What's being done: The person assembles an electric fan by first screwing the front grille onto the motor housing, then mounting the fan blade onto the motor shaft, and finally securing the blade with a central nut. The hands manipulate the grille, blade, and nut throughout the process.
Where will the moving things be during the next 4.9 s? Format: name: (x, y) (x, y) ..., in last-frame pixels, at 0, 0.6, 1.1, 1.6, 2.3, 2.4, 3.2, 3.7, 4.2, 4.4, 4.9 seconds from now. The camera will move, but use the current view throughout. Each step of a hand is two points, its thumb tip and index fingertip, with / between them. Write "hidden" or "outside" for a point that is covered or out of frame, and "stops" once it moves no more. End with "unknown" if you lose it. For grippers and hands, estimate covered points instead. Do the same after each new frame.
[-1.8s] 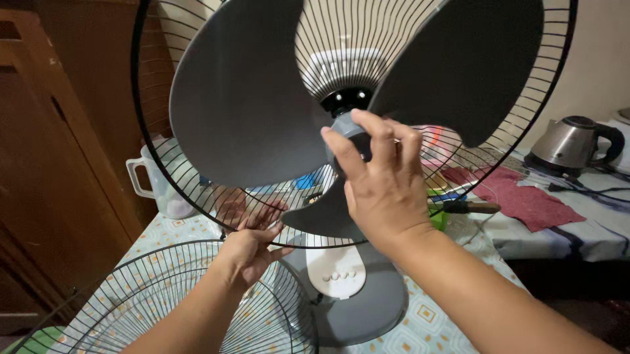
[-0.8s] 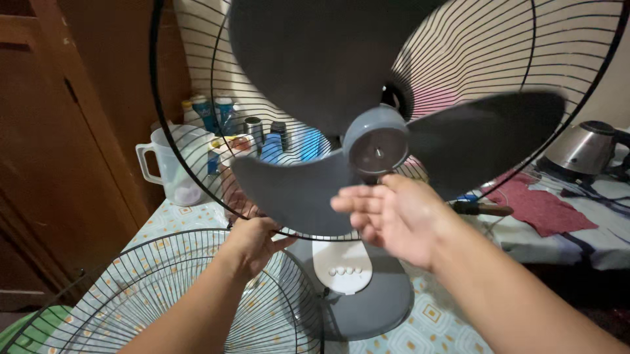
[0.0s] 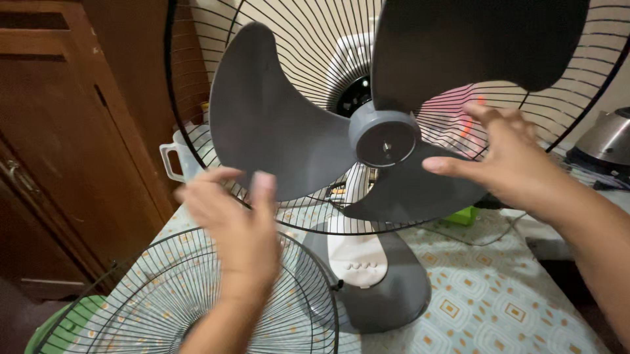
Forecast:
grey three-blade fan propeller: (384, 136) (382, 133) (372, 129) (368, 125) (369, 128) (368, 127) (365, 128) (361, 126) (365, 130) (362, 132) (360, 128)
left hand: (270, 172)/(237, 169) (397, 139)/(347, 77) (388, 138)/(352, 91) (380, 132)/(368, 135) (390, 126)/(406, 95) (398, 108)/(415, 99) (391, 115)/(366, 160) (414, 132)/(344, 135) (393, 165)/(378, 97) (412, 146)/(330, 115) (377, 109)/(371, 143)
right hand: (432, 173)/(471, 112) (535, 132)/(549, 108) (516, 142)/(495, 124) (525, 150)/(514, 134) (521, 157)/(505, 138) (523, 157)/(507, 141) (516, 153)/(511, 140) (517, 153)/(500, 134) (511, 152)/(491, 135) (515, 150)/(499, 130) (514, 159)/(511, 147)

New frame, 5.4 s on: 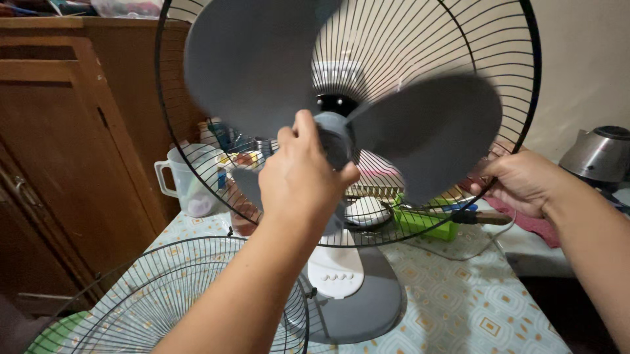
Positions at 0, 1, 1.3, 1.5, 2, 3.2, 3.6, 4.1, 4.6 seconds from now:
left hand: (356, 172)/(308, 134) (320, 113)/(337, 157) (363, 145)/(306, 128) (353, 171)/(327, 113) (306, 136)/(328, 177) (357, 186)/(309, 133) (295, 153)/(232, 178) (287, 162)/(260, 189) (208, 172)/(208, 153)
right hand: (473, 175)/(459, 165) (473, 169)/(462, 159) (470, 170)/(457, 159) (466, 173)/(454, 159) (473, 169)/(463, 159) (462, 171)/(451, 151) (466, 169)/(449, 147) (464, 167)/(447, 145) (474, 174)/(491, 177)

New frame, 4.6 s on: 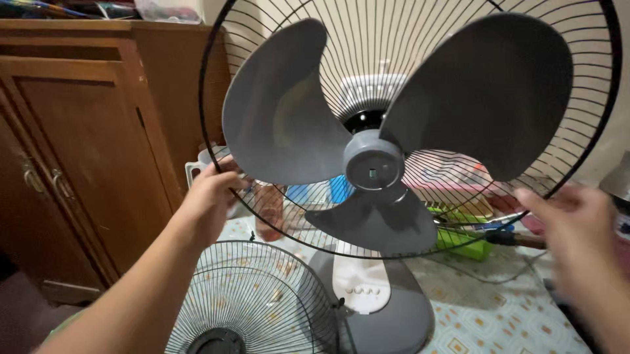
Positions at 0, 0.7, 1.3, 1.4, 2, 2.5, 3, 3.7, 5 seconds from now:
grey three-blade fan propeller: (373, 161) (356, 157) (367, 152) (368, 159) (357, 160) (359, 157) (372, 161) stops
left hand: (238, 176)/(237, 156) (247, 195)/(258, 164) (249, 192)/(258, 162) (250, 193)/(259, 161) (250, 199)/(260, 166) (251, 201)/(260, 171) (252, 199)/(263, 163) (252, 201)/(259, 175) (249, 202)/(259, 171)
right hand: (520, 192)/(538, 195) (373, 131)/(347, 158) (383, 155)/(334, 163) (369, 177)/(337, 184) (348, 180)/(369, 134) (386, 132)/(357, 153) (375, 196)/(347, 199) (344, 175)/(400, 132) (373, 156)/(349, 160)

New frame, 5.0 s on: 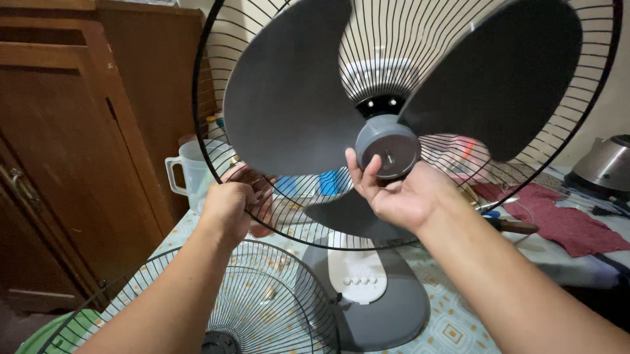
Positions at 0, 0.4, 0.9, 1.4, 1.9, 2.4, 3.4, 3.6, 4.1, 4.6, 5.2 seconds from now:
left hand: (254, 197)/(263, 164) (240, 175)/(253, 154) (240, 126)/(257, 139) (239, 126)/(254, 138) (232, 122)/(250, 139) (232, 126)/(252, 146) (235, 121)/(254, 141) (231, 122)/(251, 138) (230, 124)/(253, 141) (219, 109)/(203, 113) (380, 147)/(324, 121)
right hand: (387, 146)/(361, 150) (377, 201)/(396, 149) (355, 159)/(418, 117) (419, 131)/(379, 142) (370, 198)/(393, 171) (359, 154)/(413, 116) (369, 186)/(401, 137) (359, 162)/(410, 114) (431, 126)/(360, 140) (461, 164)/(451, 173) (609, 68)/(523, 100)

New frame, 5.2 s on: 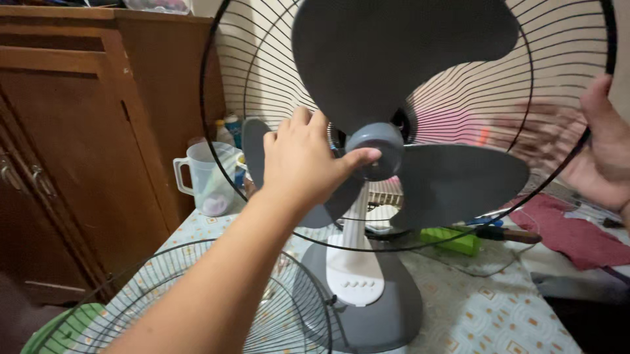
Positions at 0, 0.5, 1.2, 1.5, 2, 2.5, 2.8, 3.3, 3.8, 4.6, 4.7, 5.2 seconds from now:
black plastic blade nut: hidden hidden hidden hidden outside outside (305, 283) (369, 223) (378, 181) (381, 173) (378, 172) (371, 177)
left hand: (376, 156)/(323, 130) (392, 156)/(367, 162) (393, 151)/(351, 158) (390, 155)/(346, 148) (236, 303)/(229, 286) outside (319, 291)/(291, 285) (360, 231)/(351, 217) (358, 164)/(345, 154) (358, 143)/(360, 153) (356, 143)/(360, 153) (357, 142)/(360, 162)
right hand: (598, 84)/(520, 112) (538, 87)/(480, 119) (544, 127)/(514, 140) (567, 155)/(546, 163) (408, 294)/(404, 296) (315, 342)/(317, 341) (337, 295)/(325, 309) (389, 216)/(373, 224) (400, 182)/(366, 196) (389, 173)/(394, 183) (386, 170)/(392, 180) (371, 184)/(383, 186)

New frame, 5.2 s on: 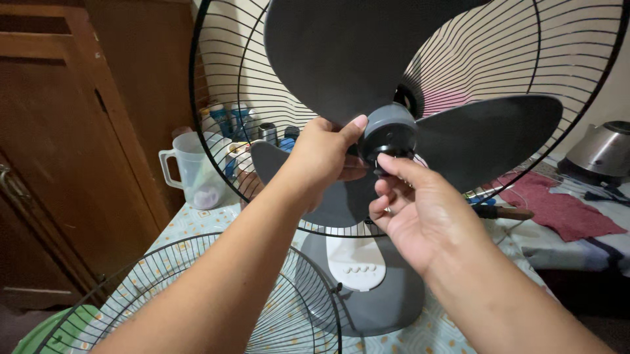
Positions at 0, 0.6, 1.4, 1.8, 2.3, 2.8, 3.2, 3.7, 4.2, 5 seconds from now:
black plastic blade nut: (390, 149) (398, 167) (394, 147) (395, 145) (395, 146) (396, 144) (397, 146) (396, 147) stops
left hand: (366, 117)/(368, 139) (362, 120)/(365, 141) (362, 116)/(365, 141) (364, 119)/(364, 136) (366, 120)/(368, 131) (366, 118)/(364, 136) (367, 119)/(363, 139) (367, 121)/(367, 140) (368, 120)/(368, 139) (381, 134)/(372, 139)
right hand: (384, 159)/(395, 161) (393, 167)/(402, 168) (414, 153)/(378, 164) (407, 155)/(386, 142) (391, 142)/(391, 156) (415, 149)/(381, 160) (420, 140)/(389, 160) (389, 142)/(401, 160) (420, 157)/(386, 166) (395, 146)/(398, 154)

